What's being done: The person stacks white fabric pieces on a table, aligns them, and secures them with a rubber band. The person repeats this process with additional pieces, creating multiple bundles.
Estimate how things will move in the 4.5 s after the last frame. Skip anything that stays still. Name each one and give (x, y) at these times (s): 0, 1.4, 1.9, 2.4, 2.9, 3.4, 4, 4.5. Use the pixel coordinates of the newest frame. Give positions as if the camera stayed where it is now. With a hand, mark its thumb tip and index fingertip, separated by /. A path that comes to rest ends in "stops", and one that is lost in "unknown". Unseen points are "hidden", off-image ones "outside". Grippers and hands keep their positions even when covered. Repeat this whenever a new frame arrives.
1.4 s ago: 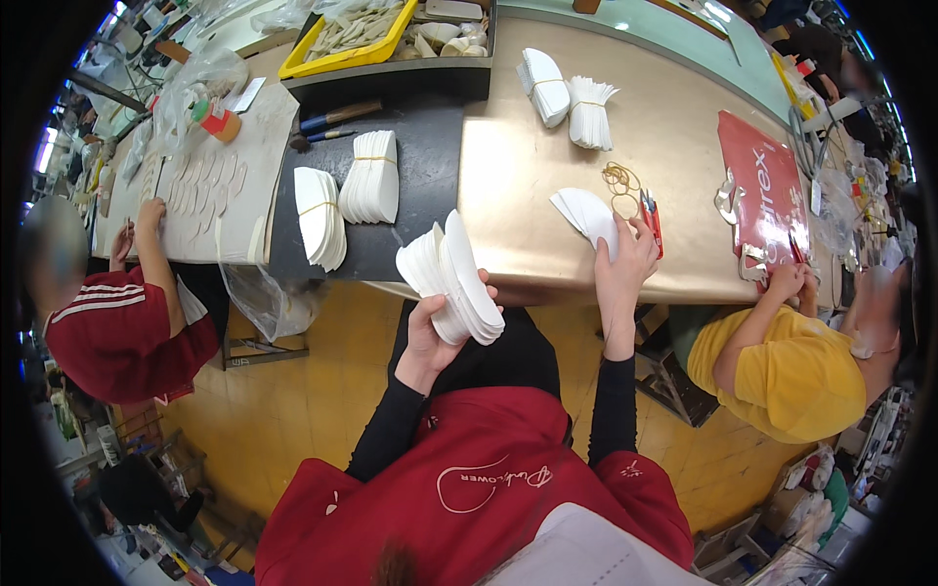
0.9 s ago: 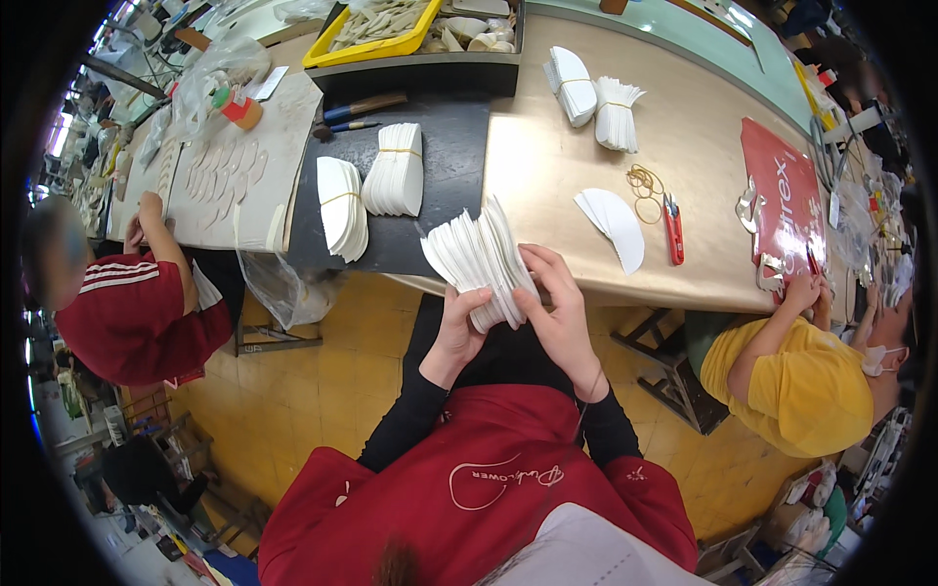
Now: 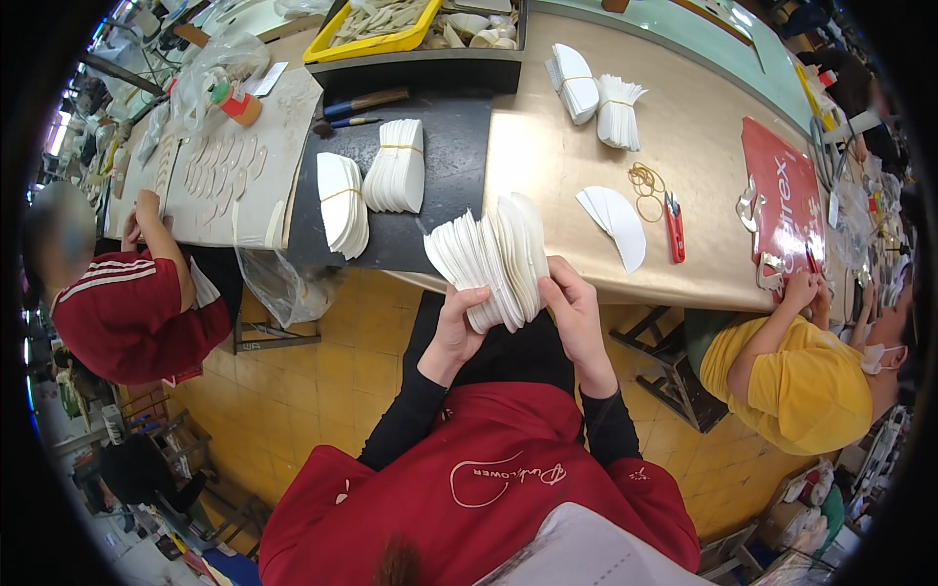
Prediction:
thick stack of white fabric pieces: (487, 264) (474, 267) (448, 267) (463, 264) (482, 267) (489, 263) (474, 269) (493, 266)
white fabric piece: hidden (512, 259) (552, 228) (526, 210) stops
white fabric piece: hidden hidden hidden hidden hidden (533, 267) (625, 217) (624, 226)
left hand: (481, 287)/(493, 254) (454, 275)/(478, 251) (430, 282)/(468, 244) (459, 283)/(476, 252) (482, 287)/(493, 257) (523, 294)/(492, 249) (475, 296)/(502, 260) (495, 285)/(501, 256)
right hand: (536, 280)/(526, 262) (524, 294)/(522, 266) (562, 264)/(564, 237) (516, 281)/(533, 239) (524, 291)/(539, 253) (535, 284)/(538, 253) (628, 234)/(642, 208) (524, 294)/(531, 252)

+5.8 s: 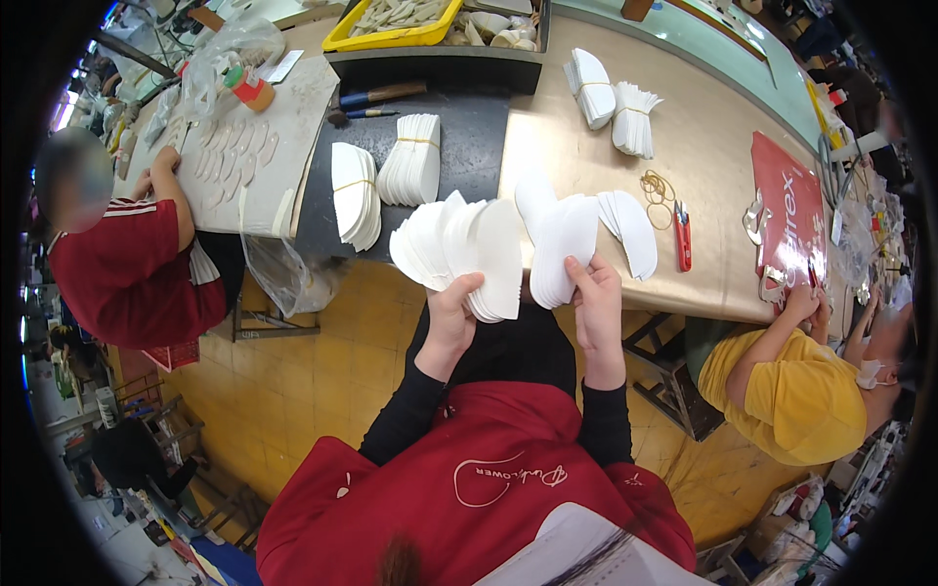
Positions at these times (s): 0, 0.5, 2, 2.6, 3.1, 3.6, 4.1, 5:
thin bunch of white fabric pieces: (564, 249) (562, 252) (635, 234) stops
thin bunch of white fabric pieces: hidden hidden (514, 258) (515, 259) (537, 206) (544, 211) stops
thin bunch of white fabric pieces: hidden hidden hidden hidden hidden hidden (518, 260) (585, 249)
left hand: (475, 275)/(467, 238) (488, 280)/(477, 239) (507, 295)/(490, 252) (508, 296)/(488, 247) (462, 280)/(465, 245) (496, 278)/(490, 245) (490, 272)/(484, 241) (472, 282)/(484, 255)
right hand: (568, 258)/(561, 244) (574, 256)/(561, 234) (524, 306)/(528, 257) (516, 299)/(522, 252) (543, 240)/(549, 207) (505, 289)/(525, 238) (509, 292)/(522, 248) (594, 255)/(600, 232)

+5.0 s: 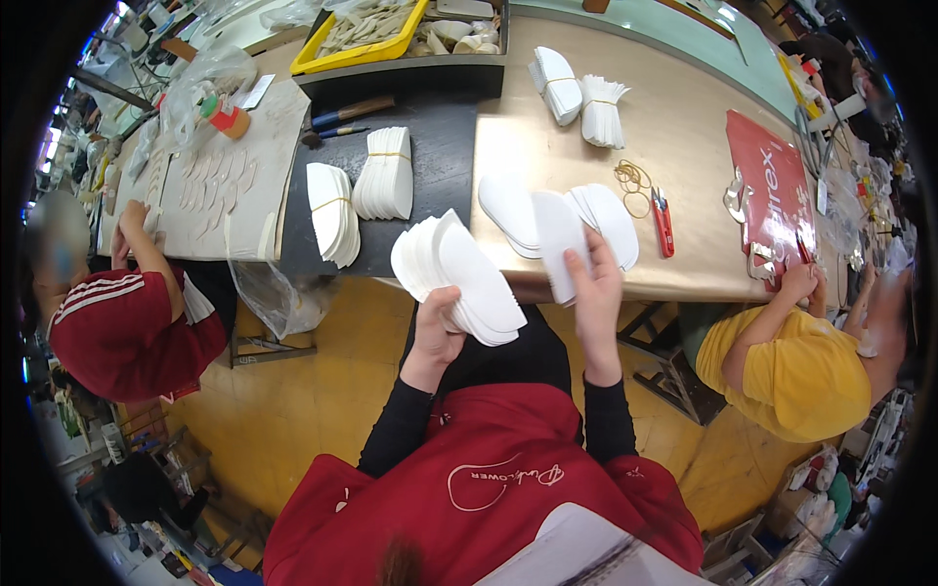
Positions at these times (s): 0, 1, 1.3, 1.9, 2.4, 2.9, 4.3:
thin bunch of white fabric pieces: (561, 245) (612, 221) (612, 221) hidden hidden hidden hidden
thin bunch of white fabric pieces: hidden (536, 240) (563, 209) (610, 221) (610, 221) (610, 221) hidden
thin bunch of white fabric pieces: hidden hidden hidden hidden (507, 259) (521, 269) (618, 218)
left hand: (453, 288)/(464, 260) (476, 285)/(475, 254) (459, 286)/(468, 263) (480, 287)/(475, 251) (490, 282)/(483, 248) (490, 282)/(487, 252) (463, 312)/(467, 280)
right hand: (573, 250)/(577, 227) (543, 235)/(540, 212) (565, 195)/(545, 174) (507, 278)/(518, 233) (504, 301)/(515, 249) (513, 299)/(517, 261) (612, 226)/(634, 207)

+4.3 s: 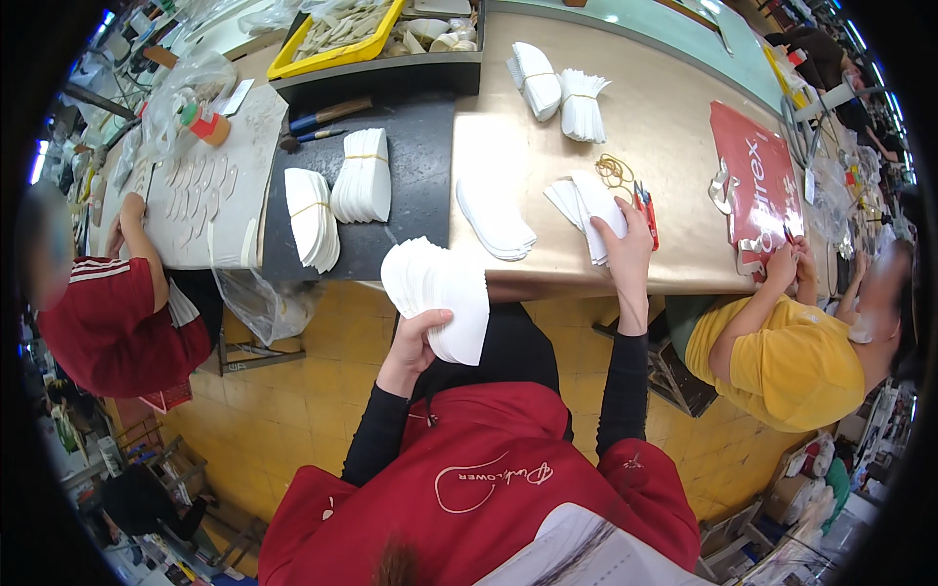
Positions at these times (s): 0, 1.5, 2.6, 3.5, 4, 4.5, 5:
thin bunch of white fabric pieces: (601, 212) (639, 229) (567, 240) (600, 217) stops
white fabric piece: hidden hidden (526, 241) (508, 208) stops
thin bunch of white fabric pieces: hidden hidden hidden (499, 271) (501, 276) (506, 276) (522, 271)
left hand: (445, 313)/(449, 281) (441, 300)/(439, 268) (437, 299)/(439, 268) (466, 287)/(457, 253) (458, 291)/(456, 258) (446, 291)/(443, 262) (459, 298)/(452, 264)
right hand: (595, 221)/(617, 202) (648, 239)/(652, 215) (574, 223)/(578, 174) (498, 278)/(495, 261) (499, 282)/(493, 262) (518, 277)/(511, 264) (528, 273)/(524, 257)

